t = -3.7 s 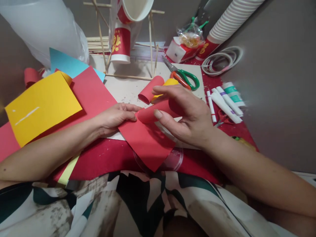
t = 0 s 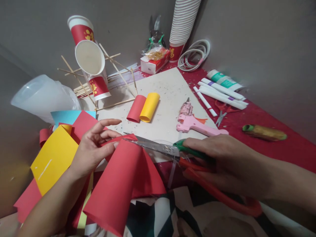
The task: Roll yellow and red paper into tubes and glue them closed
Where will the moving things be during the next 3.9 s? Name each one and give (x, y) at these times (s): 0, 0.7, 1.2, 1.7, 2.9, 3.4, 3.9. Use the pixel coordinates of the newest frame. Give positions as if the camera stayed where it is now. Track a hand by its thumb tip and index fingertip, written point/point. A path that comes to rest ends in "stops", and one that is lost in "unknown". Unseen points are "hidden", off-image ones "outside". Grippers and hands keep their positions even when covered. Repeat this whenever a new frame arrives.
red paper tube attached to a red sheet: (122, 174) (124, 182) (129, 184) (121, 167) (141, 134) (136, 113) (105, 131)
large scissors with orange and green handles: (188, 155) (192, 156) (193, 154) (213, 138) (171, 101) (189, 106) hidden
left hand: (122, 142)/(120, 124) (126, 147)/(125, 125) (126, 151)/(126, 126) (124, 140)/(124, 121) (109, 121)/(117, 125) (141, 166)/(141, 147) (116, 138)/(125, 148)
right hand: (183, 168)/(196, 165) (193, 166)/(208, 166) (192, 164)/(206, 164) (207, 148)/(204, 141) (150, 120)/(160, 118) (154, 105)/(164, 114) unknown

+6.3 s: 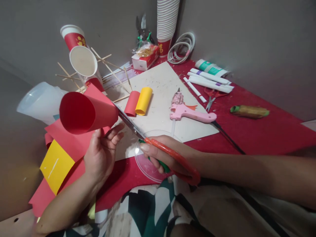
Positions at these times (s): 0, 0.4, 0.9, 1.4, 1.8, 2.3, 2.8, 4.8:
red paper tube attached to a red sheet: (88, 117) (87, 119) (87, 120) (86, 123) (89, 123) (88, 125) (92, 124) hidden
large scissors with orange and green handles: (151, 144) (151, 143) (151, 144) (151, 144) (151, 143) (150, 143) (152, 143) (156, 149)
left hand: (101, 122)/(107, 123) (104, 124)/(109, 126) (104, 124)/(110, 125) (107, 125)/(113, 126) (108, 127)/(114, 131) (109, 128)/(116, 131) (112, 131)/(116, 129) unknown
right hand: (134, 148)/(155, 163) (137, 149)/(157, 160) (137, 151)/(156, 159) (138, 151)/(153, 159) (138, 151)/(152, 157) (139, 154)/(152, 157) (140, 152)/(152, 159) (140, 163)/(164, 166)

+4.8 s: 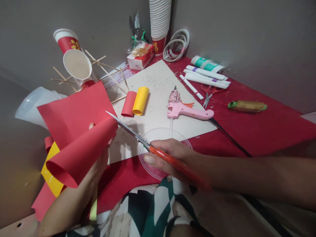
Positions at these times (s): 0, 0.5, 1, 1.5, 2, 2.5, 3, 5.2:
red paper tube attached to a red sheet: hidden (76, 132) (81, 126) (86, 120) (83, 119) (81, 122) (78, 126) (61, 125)
right hand: (137, 165)/(162, 166) (140, 170)/(162, 164) (143, 173)/(166, 165) (143, 159)/(165, 161) (138, 158)/(160, 161) (138, 161)/(157, 161) (139, 162)/(156, 161) unknown

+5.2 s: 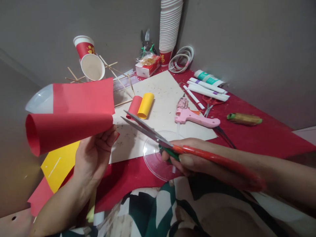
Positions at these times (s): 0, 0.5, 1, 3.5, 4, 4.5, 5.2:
red paper tube attached to a red sheet: (77, 117) (103, 114) (100, 107) (123, 141) (124, 141) (110, 135) (108, 127)
large scissors with orange and green handles: hidden (187, 129) (186, 116) hidden hidden (179, 121) hidden
left hand: (100, 122)/(101, 123) (110, 123)/(111, 121) (107, 122)/(106, 121) (122, 152)/(117, 148) (123, 154)/(119, 147) (108, 136)/(110, 144) (102, 128)/(101, 136)

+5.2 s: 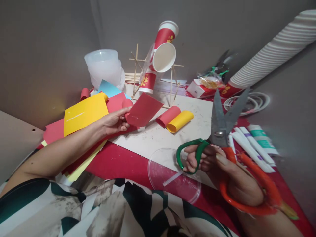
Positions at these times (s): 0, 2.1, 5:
red paper tube attached to a red sheet: (139, 111) (126, 131) (168, 137)
left hand: (134, 109)/(129, 114) (119, 128)/(122, 120) (197, 119)/(196, 123)

